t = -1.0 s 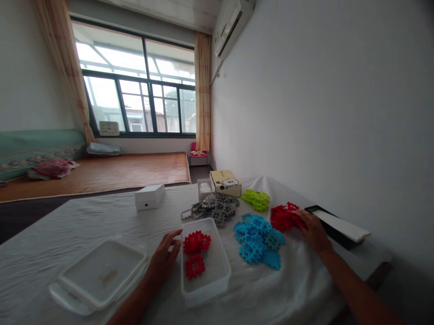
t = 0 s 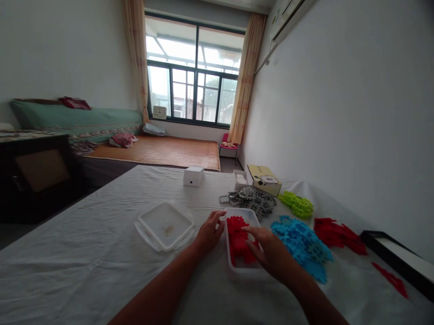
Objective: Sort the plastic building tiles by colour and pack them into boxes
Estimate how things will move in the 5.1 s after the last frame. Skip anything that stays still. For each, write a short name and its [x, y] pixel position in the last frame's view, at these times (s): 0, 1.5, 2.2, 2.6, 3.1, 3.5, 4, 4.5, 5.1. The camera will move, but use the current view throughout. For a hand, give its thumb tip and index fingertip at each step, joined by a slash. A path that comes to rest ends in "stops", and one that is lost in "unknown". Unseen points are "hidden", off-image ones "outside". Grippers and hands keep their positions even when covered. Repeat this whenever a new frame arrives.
bunch of red tiles: [325, 227] hidden [324, 224] [324, 222] [332, 225] [339, 220] [258, 217] [244, 234] [247, 234]

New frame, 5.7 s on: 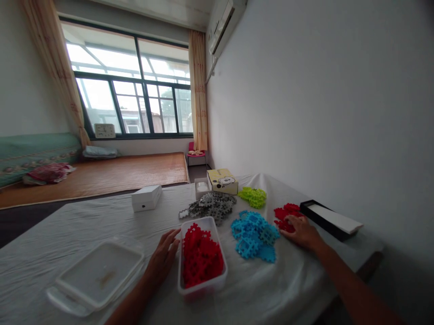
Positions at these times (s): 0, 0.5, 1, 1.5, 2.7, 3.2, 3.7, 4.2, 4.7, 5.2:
bunch of red tiles: [287, 223] [285, 219] [288, 215] [200, 239] [202, 251] hidden hidden hidden hidden hidden
bunch of red tiles: hidden hidden hidden [274, 220] [281, 213] [281, 213] [278, 208] [275, 202] [200, 237] [200, 242]
right hand: [282, 231]/[285, 221] [288, 229]/[286, 213] [292, 213]/[296, 203] [201, 245]/[200, 220] [276, 215]/[285, 202] [279, 219]/[280, 208] unknown

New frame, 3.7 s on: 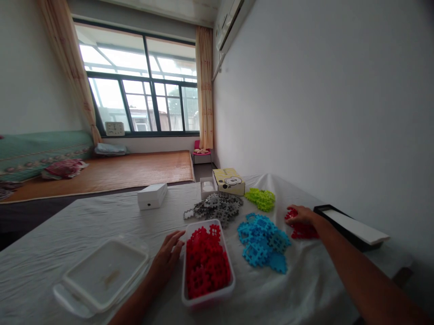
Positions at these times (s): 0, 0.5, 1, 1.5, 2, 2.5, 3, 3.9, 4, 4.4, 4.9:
clear plastic lid: [104, 274] [104, 274] [104, 274] [104, 274] [104, 274] [104, 274] [104, 274] [104, 274] [104, 274] [104, 274] [103, 283]
bunch of red tiles: [289, 212] [285, 206] [206, 240] [205, 246] [205, 246] hidden hidden hidden hidden hidden hidden
bunch of red tiles: [304, 233] [304, 233] [304, 233] [304, 233] [304, 233] [302, 234] [302, 235] [205, 275] [202, 280] hidden hidden
left hand: [180, 242]/[186, 233] [181, 244]/[187, 234] [181, 247]/[187, 236] [180, 250]/[188, 239] [182, 249]/[190, 237] [181, 245]/[188, 234] [180, 245]/[187, 235] [177, 248]/[185, 236] [177, 248]/[185, 235] [166, 254]/[171, 243] [141, 251]/[149, 254]

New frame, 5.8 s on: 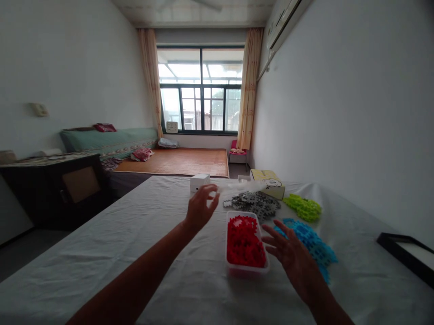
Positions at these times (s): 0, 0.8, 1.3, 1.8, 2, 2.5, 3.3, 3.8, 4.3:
clear plastic container: [246, 243] [242, 245] [240, 243] [286, 219] [338, 197] [342, 203] [346, 211] stops
clear plastic lid: [241, 188] [242, 235] [240, 235] [288, 212] [340, 190] [344, 196] [349, 204] stops
left hand: [217, 198]/[216, 191] [219, 228]/[221, 222] [228, 232]/[229, 229] [249, 223]/[248, 221] [242, 219]/[238, 220] [235, 217]/[234, 217] [232, 221]/[232, 221] [206, 215]/[210, 209] [201, 211]/[203, 204]
right hand: [287, 232]/[274, 224] [265, 250]/[264, 240] [261, 249]/[254, 249] [323, 226]/[312, 214] [361, 200]/[363, 204] unknown

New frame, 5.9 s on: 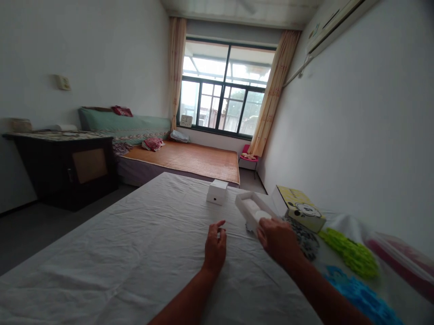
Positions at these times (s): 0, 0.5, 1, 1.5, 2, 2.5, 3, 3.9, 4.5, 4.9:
open white cardboard box: [258, 214] [264, 299] [264, 303] [256, 290] [259, 302] [260, 302] [260, 302] [264, 309] [264, 309] [262, 302]
white moulded box insert: [258, 212] [275, 302] [282, 293] [324, 289] [310, 314] stops
bunch of blue tiles: [353, 291] [353, 291] [353, 291] [353, 291] [353, 291] [349, 289] [353, 289] [277, 285] [265, 299] [286, 315]
left hand: [223, 230]/[224, 222] [243, 250]/[248, 245] [244, 245]/[248, 248] [236, 249]/[241, 246] [242, 251]/[246, 251] [244, 244]/[246, 249] [244, 244]/[246, 251] [238, 239]/[246, 252] [241, 241]/[247, 252] [242, 242]/[247, 252]
right hand: [260, 229]/[262, 230] outside/[273, 301] [289, 321]/[281, 283] [332, 306]/[331, 282] [350, 295]/[352, 268] [358, 304]/[353, 276] [361, 300]/[354, 275] [277, 289]/[267, 251] [259, 289]/[245, 265] [331, 276]/[325, 255]

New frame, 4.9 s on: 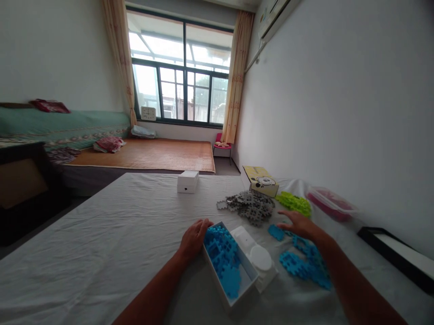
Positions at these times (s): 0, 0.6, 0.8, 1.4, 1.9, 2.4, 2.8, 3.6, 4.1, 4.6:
bunch of blue tiles: [282, 234] [291, 231] [288, 227] [276, 227] [276, 228] [257, 228] [216, 248] stops
blue square frame tile: hidden hidden hidden hidden hidden hidden [295, 242] [256, 233] [234, 266] [231, 264]
right hand: [278, 227]/[276, 214] [301, 234]/[294, 225] [291, 223]/[287, 219] [274, 237]/[272, 222] [278, 234]/[279, 227] [252, 229]/[255, 227] [225, 249]/[215, 238] [257, 242]/[250, 226] [228, 254]/[222, 242] [324, 282]/[307, 240]

